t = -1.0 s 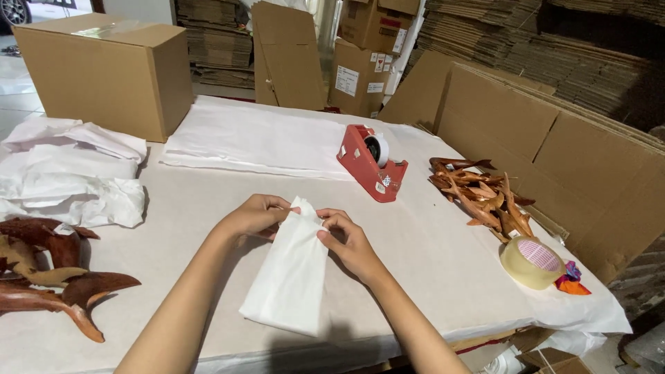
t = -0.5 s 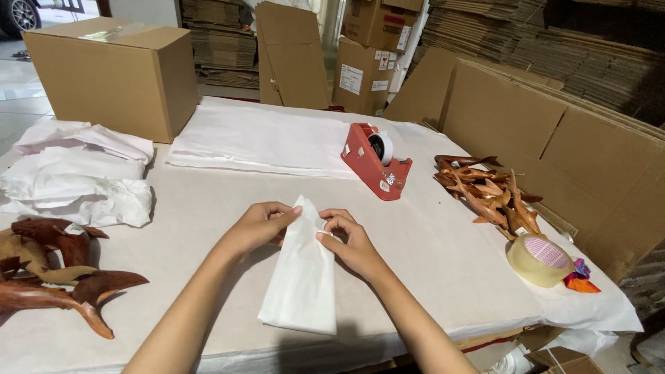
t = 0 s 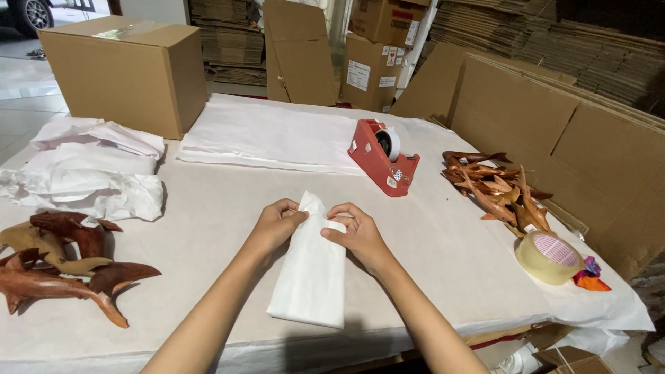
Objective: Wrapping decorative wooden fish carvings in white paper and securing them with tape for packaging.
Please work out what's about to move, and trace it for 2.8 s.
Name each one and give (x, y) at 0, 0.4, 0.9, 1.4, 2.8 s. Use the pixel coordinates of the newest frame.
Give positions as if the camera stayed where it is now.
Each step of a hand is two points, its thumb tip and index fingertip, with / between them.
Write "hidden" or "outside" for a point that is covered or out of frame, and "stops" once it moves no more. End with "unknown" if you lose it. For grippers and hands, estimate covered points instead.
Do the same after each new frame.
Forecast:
white paper-wrapped fish carving: (311, 266) (334, 258) (331, 255) (319, 257) (284, 257)
left hand: (309, 217)/(307, 216) (307, 219)/(307, 213) (317, 214)/(308, 214) (307, 218)/(304, 215) (293, 219)/(285, 221)
right hand: (323, 232)/(329, 216) (333, 219)/(330, 208) (325, 224)/(320, 212) (315, 231)/(316, 206) (401, 136)/(401, 162)

